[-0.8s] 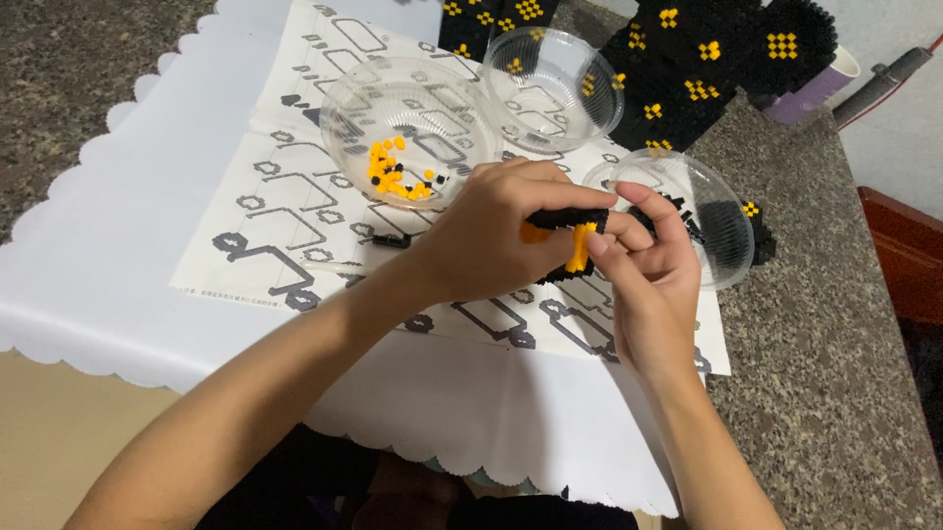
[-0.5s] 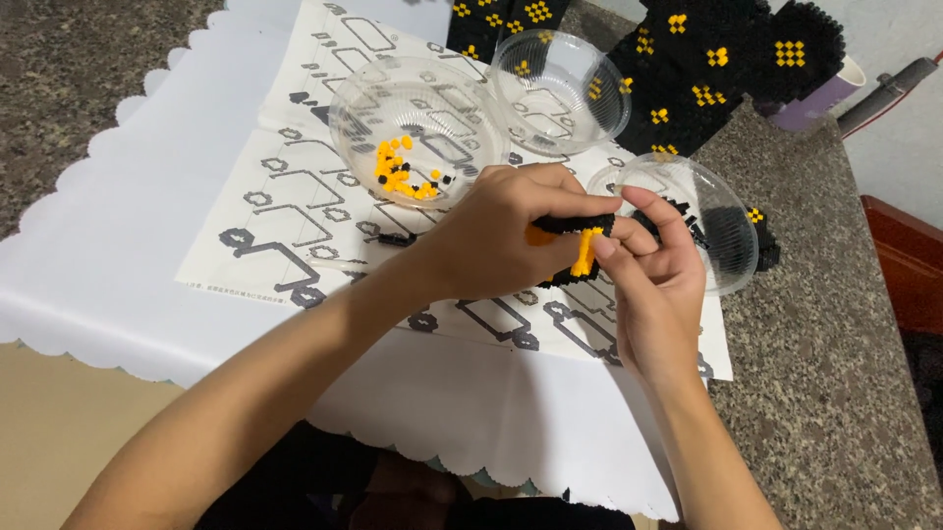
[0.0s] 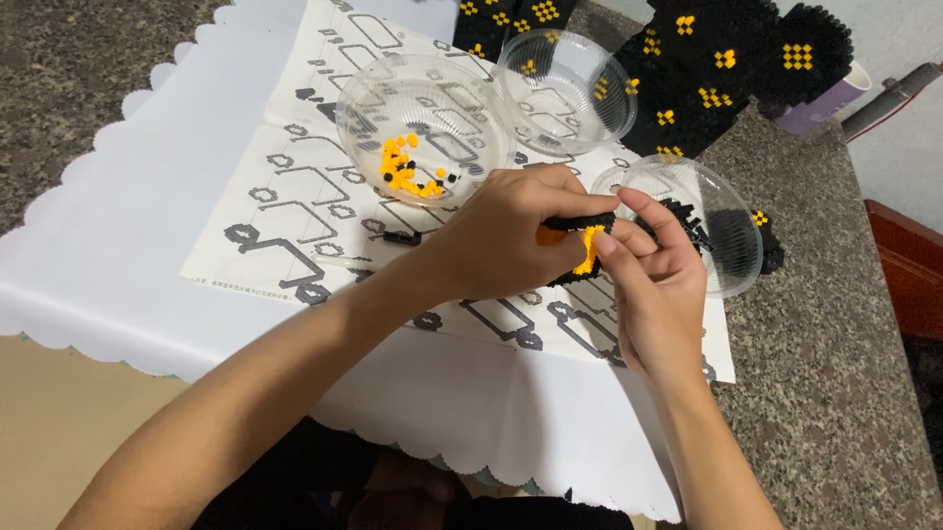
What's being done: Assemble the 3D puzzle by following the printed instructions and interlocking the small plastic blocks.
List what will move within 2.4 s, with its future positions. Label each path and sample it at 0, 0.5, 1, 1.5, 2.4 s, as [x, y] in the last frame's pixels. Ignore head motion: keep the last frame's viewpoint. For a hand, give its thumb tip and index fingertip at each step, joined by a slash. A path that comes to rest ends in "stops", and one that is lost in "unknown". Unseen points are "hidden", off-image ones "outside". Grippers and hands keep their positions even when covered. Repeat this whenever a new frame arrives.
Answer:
black and yellow block assembly: [576, 246] [571, 239] [564, 237] [552, 267] [553, 262]
left hand: [581, 237]/[619, 205] [559, 258]/[610, 200] [561, 265]/[593, 203] [566, 290]/[571, 251] [565, 295]/[567, 236]
right hand: [603, 241]/[624, 193] [591, 252]/[609, 191] [575, 268]/[599, 191] [567, 298]/[561, 232] [573, 300]/[559, 233]

